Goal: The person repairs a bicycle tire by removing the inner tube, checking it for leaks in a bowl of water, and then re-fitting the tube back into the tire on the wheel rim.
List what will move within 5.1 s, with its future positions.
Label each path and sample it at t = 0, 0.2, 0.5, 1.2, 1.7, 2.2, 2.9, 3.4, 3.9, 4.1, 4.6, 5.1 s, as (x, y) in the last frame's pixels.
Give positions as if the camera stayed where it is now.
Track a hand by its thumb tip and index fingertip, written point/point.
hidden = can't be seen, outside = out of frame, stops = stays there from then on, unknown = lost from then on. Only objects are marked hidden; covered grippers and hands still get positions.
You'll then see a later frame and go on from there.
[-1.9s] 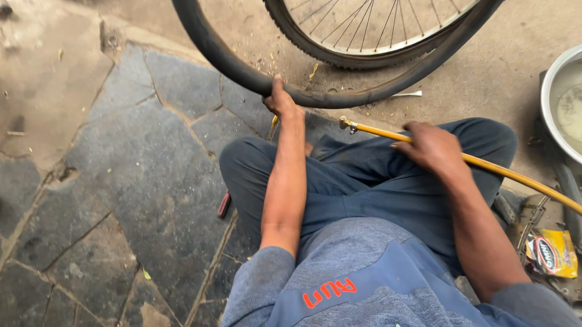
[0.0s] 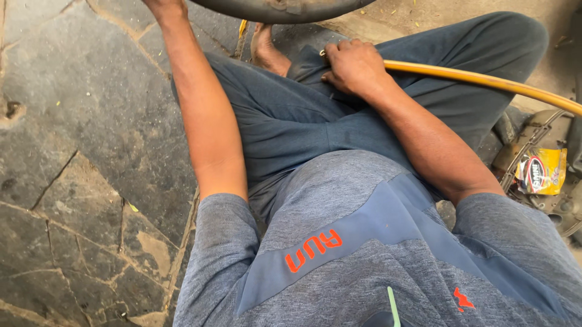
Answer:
black rubber inner tube: hidden (252, 9) (244, 19) (239, 35) (211, 29) (213, 38) (219, 39) (208, 29) (214, 29) (214, 30) (209, 25) (216, 37)
yellow air hose: (473, 78) (477, 77) (461, 97) (461, 97) (524, 126) (499, 120) stops
right hand: (322, 78)/(333, 54) (323, 79)/(332, 54) (308, 41)/(323, 11) (306, 56)/(310, 34) (314, 100)/(318, 83) (265, 27)/(281, 31) (279, 36)/(283, 34) (279, 22)/(285, 22) (287, 20)/(291, 25) (285, 19)/(289, 25) (281, 19)/(289, 18) (282, 24)/(287, 27)

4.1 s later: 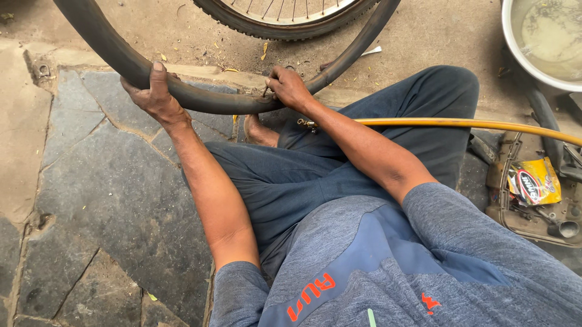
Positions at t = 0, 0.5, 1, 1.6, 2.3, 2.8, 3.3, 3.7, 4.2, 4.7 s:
black rubber inner tube: (211, 102) (207, 99) (214, 107) (217, 102) (222, 104) (222, 104) (227, 105) (228, 113) (223, 133) (223, 133)
yellow air hose: (450, 122) (450, 122) (450, 122) (450, 122) (450, 122) (450, 122) (450, 122) (450, 132) (496, 143) (501, 143)
left hand: (157, 67)/(133, 60) (152, 67)/(126, 60) (157, 73)/(133, 66) (161, 70)/(138, 63) (166, 69)/(141, 64) (167, 68)/(144, 63) (167, 68)/(146, 64) (154, 70)/(109, 75) (390, 265)/(426, 225) outside
right hand: (267, 80)/(272, 83) (265, 79)/(272, 77) (266, 84)/(271, 85) (265, 89)/(267, 80) (267, 89)/(270, 85) (266, 86)/(277, 87) (265, 89)/(276, 90) (329, 129)/(324, 111) (339, 140)/(341, 127) (349, 133)/(351, 120)

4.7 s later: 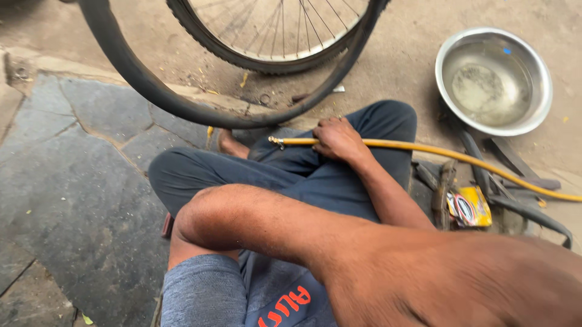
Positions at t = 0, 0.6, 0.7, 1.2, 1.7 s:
left hand: outside/(518, 306) outside outside (252, 266)/(264, 239) (199, 239)/(169, 245)
right hand: (316, 149)/(318, 138) (317, 155)/(319, 145) (316, 153)/(319, 142) (327, 119)/(334, 113) unknown

